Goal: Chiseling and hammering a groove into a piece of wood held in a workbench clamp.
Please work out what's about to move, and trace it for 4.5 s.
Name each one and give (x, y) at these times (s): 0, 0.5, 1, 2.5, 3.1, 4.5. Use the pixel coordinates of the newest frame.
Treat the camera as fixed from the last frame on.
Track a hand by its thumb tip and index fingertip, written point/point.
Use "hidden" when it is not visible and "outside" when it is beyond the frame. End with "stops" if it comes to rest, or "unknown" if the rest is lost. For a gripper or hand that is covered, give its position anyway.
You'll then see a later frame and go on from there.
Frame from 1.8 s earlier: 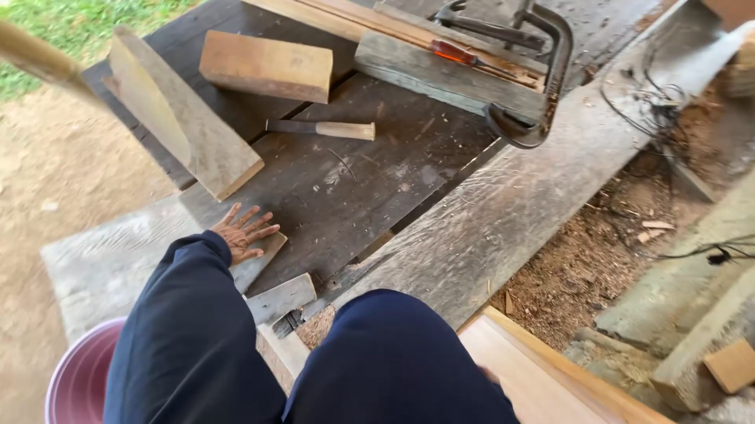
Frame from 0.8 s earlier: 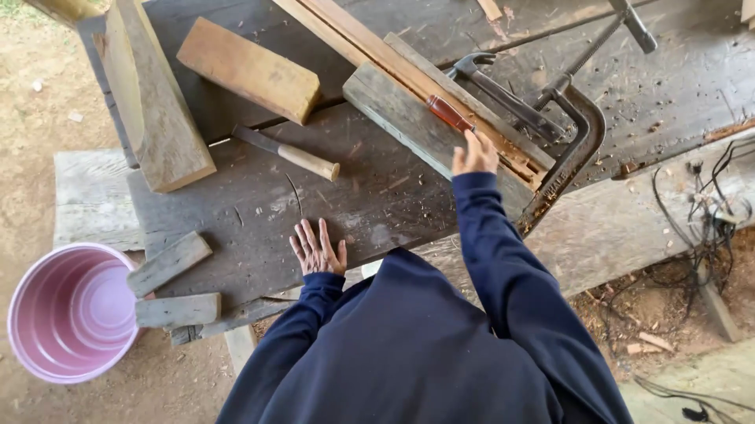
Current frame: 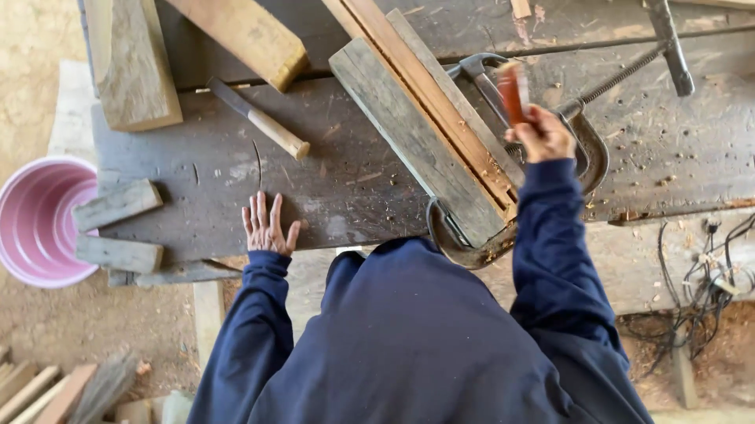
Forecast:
red-handled chisel: (517, 113) (557, 163) (558, 165) (552, 173) (555, 183) (567, 198)
left hand: (299, 223)/(277, 196) (310, 217)/(279, 198) (312, 217)/(276, 197) (316, 215)/(279, 193) stops
right hand: (516, 127)/(518, 107) (560, 168)/(566, 143) (556, 172)/(564, 140) (554, 180)/(568, 149) (555, 192)/(572, 160) (558, 199)/(586, 178)

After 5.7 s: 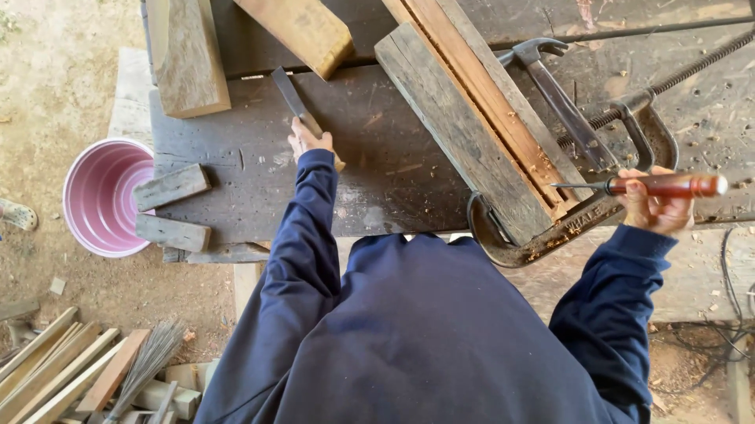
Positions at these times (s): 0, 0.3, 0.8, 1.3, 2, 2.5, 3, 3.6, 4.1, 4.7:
red-handled chisel: (637, 186) (623, 184) (667, 179) (623, 172) (616, 177) (626, 183) (639, 170) (636, 169) (636, 172) (642, 176)
flat blade with pale wooden handle: (307, 118) (312, 124) (338, 143) stops
left hand: (327, 133)/(291, 117) (366, 178)/(347, 151) (426, 229)/(411, 206) (423, 262)/(412, 244) (463, 304)/(457, 298) (456, 335)/(452, 335) (456, 313)/(450, 313) (459, 316)/(452, 317) stops
right hand: (634, 177)/(667, 166) (615, 182)/(640, 172) (663, 174)/(688, 160) (608, 175)/(628, 157) (605, 191)/(607, 158) (623, 195)/(621, 165) (636, 177)/(645, 146) (637, 176)/(642, 135) (633, 181)/(636, 140) (628, 179)/(625, 149)

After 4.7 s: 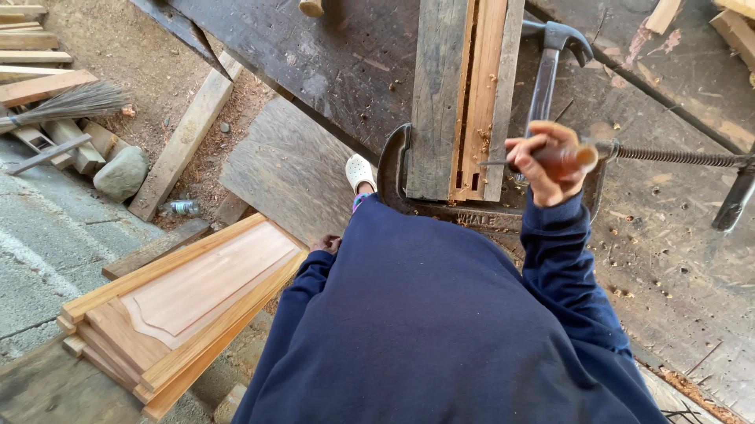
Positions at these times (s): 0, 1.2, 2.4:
red-handled chisel: (537, 159) (465, 140) (440, 113)
left hand: (345, 232)/(343, 230) (399, 143)/(398, 121) (409, 116)/(393, 87)
right hand: (522, 154)/(540, 119) (437, 145)/(445, 107) (626, 236)/(637, 218)

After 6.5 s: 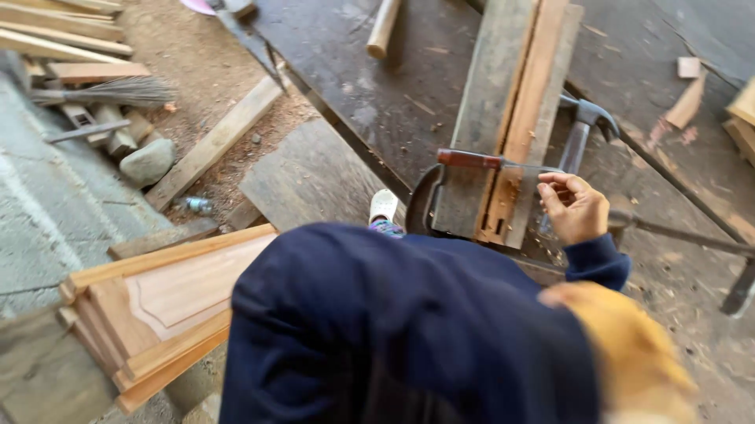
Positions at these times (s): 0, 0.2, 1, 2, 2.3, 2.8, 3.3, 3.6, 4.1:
red-handled chisel: (495, 163) (492, 165) (478, 175) (478, 175) (467, 169) (500, 126) (506, 133) (520, 146) (521, 145)
claw hammer: (573, 151) (573, 151) (562, 171) (447, 162) (373, 133) (352, 144) (357, 142) (365, 152) (366, 151)
left hand: (600, 358)/(596, 332) (645, 369)/(648, 343) (449, 286)/(454, 265) (474, 211)/(469, 166) (406, 176)/(391, 136) (354, 182)/(349, 173) (354, 178)/(348, 162) (361, 188)/(354, 174) (364, 189)/(352, 178)

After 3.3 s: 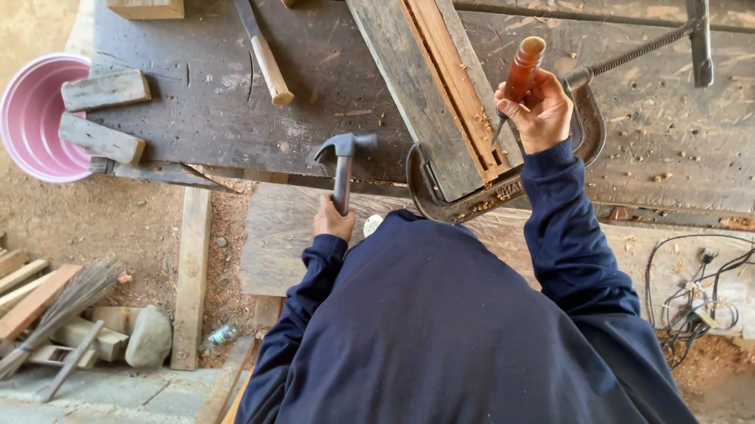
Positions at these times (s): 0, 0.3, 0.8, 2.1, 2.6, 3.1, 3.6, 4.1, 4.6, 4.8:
red-handled chisel: (514, 90) (527, 92) (521, 89) (522, 88) (525, 87) (528, 87) (533, 83) (537, 90) (556, 100) (562, 108)
claw hammer: (342, 179) (352, 182) stops
left hand: (349, 208)/(332, 198) (361, 211)/(342, 204) (364, 210)/(343, 208) (366, 208)/(346, 212) stops
right hand: (498, 100)/(520, 70) (506, 98)/(529, 72) (496, 101)/(520, 71) (478, 106)/(493, 73) (479, 100)/(493, 74) (482, 99)/(496, 73) (484, 98)/(497, 74) (493, 110)/(497, 97) (513, 115)/(520, 108) (521, 116)/(527, 113)

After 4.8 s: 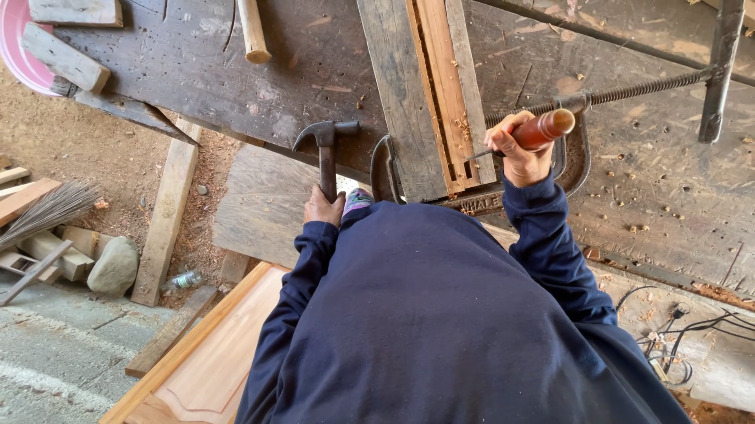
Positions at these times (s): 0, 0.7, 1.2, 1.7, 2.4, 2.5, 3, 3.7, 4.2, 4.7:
red-handled chisel: (521, 138) (516, 140) (515, 141) (507, 136) (489, 132) (491, 127) (493, 135) (491, 134) (500, 135) (512, 136)
claw hammer: (327, 165) (326, 166) (327, 169) (324, 163) (407, 122) (435, 125) (465, 134) (410, 138) (489, 119) (501, 124)
left hand: (343, 193)/(325, 193) (342, 193)/(324, 194) (343, 192)/(326, 193) (341, 182)/(328, 185) (400, 167)/(385, 140) (426, 171)/(413, 142) (453, 183)/(447, 156) (417, 172)/(430, 109) (477, 157)/(488, 81) (488, 159)/(507, 86)
right hand: (496, 134)/(505, 131) (489, 136)/(502, 133) (489, 136)/(501, 135) (479, 136)/(491, 132) (465, 135)/(473, 128) (465, 135)/(474, 126) (468, 142)/(470, 130) (464, 141)/(474, 138) (474, 138)/(476, 122) (486, 136)/(490, 117)

